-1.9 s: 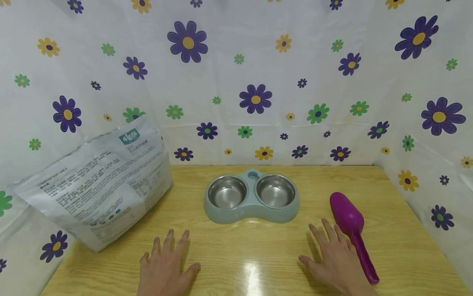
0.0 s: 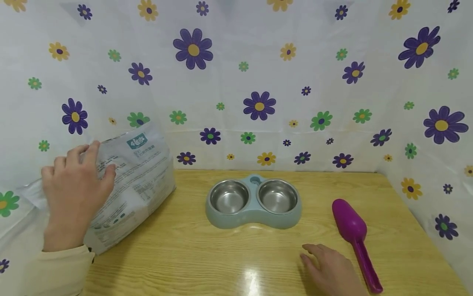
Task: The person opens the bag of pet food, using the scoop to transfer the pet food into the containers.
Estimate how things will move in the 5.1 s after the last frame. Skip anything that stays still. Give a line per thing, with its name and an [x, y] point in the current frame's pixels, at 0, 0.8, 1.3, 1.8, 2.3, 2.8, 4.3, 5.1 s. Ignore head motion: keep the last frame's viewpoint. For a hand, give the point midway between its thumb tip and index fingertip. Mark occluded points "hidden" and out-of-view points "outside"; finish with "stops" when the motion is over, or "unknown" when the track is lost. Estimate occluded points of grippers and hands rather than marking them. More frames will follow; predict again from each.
teal and white pet food bag: [108, 187] [130, 197] [140, 209] [145, 219] [150, 221] [151, 223] [147, 220] [144, 220]
left hand: [107, 154] [143, 179] [158, 195] [159, 209] [176, 232] [182, 246] [186, 224] [180, 219]
right hand: [290, 246] [291, 248] [292, 251] [267, 246] [234, 241] [209, 222] [194, 211] [188, 212]

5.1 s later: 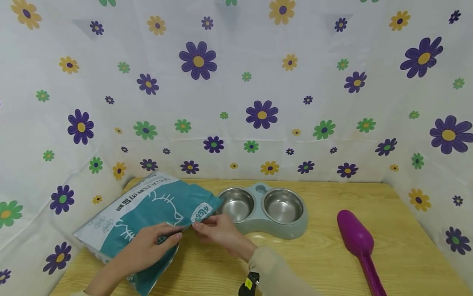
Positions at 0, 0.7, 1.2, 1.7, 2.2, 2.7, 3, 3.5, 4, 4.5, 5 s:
left hand: [182, 226] [183, 240] [182, 238] [181, 235] [178, 232] [176, 233] [169, 228] [161, 224] [178, 226] [172, 220] [162, 210]
right hand: [190, 219] [191, 228] [189, 231] [191, 233] [194, 232] [199, 227] [200, 230] [199, 234] [203, 224] [206, 227] [210, 222]

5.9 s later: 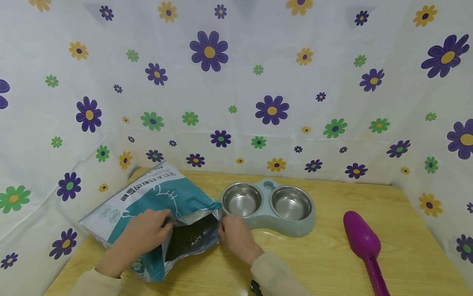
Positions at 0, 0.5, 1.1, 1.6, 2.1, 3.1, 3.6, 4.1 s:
magenta plastic scoop: [368, 251] [368, 251] [368, 251] [368, 251] [369, 251] [383, 241] [356, 228] [298, 251]
right hand: [217, 225] [216, 228] [260, 233] [330, 247] [355, 267] [367, 255] [344, 236] [295, 255]

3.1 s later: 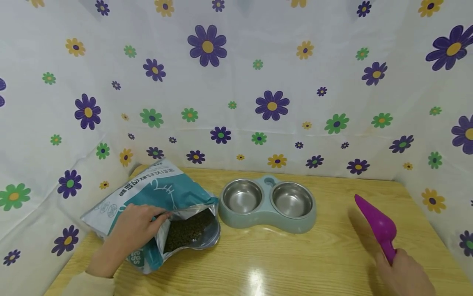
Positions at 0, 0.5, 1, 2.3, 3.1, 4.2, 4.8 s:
magenta plastic scoop: [384, 238] [356, 225] [297, 249] [230, 252] [198, 228] [218, 237] [211, 241]
left hand: [168, 212] [166, 215] [166, 217] [169, 213] [163, 204] [158, 203] [158, 203]
right hand: [368, 251] [344, 233] [295, 252] [229, 257] [203, 224] [214, 244] [211, 245]

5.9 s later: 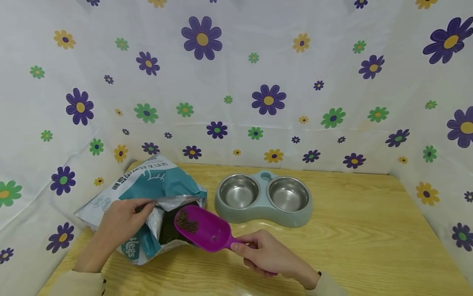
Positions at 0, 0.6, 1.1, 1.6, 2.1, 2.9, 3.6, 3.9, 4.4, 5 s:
magenta plastic scoop: [223, 238] [262, 219] [275, 203] [268, 197] [264, 193] [270, 190] [259, 214] [250, 229] [237, 242] [227, 239]
right hand: [222, 241] [260, 224] [275, 210] [267, 203] [261, 201] [264, 199] [260, 222] [256, 234] [241, 243] [227, 234]

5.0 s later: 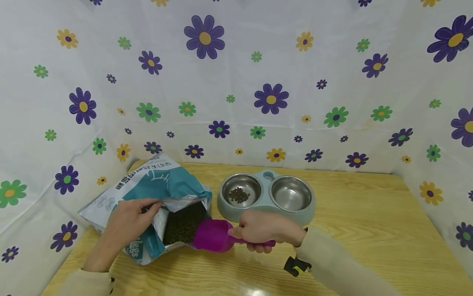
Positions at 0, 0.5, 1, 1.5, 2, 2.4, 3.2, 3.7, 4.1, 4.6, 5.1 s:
magenta plastic scoop: [230, 238] [219, 237] [219, 239] [221, 242] [227, 245] [237, 236] [282, 201] [275, 191] [273, 187] [269, 186] [268, 184]
right hand: [230, 233] [221, 236] [223, 241] [226, 244] [232, 246] [241, 238] [286, 203] [279, 190] [274, 185] [267, 185] [266, 191]

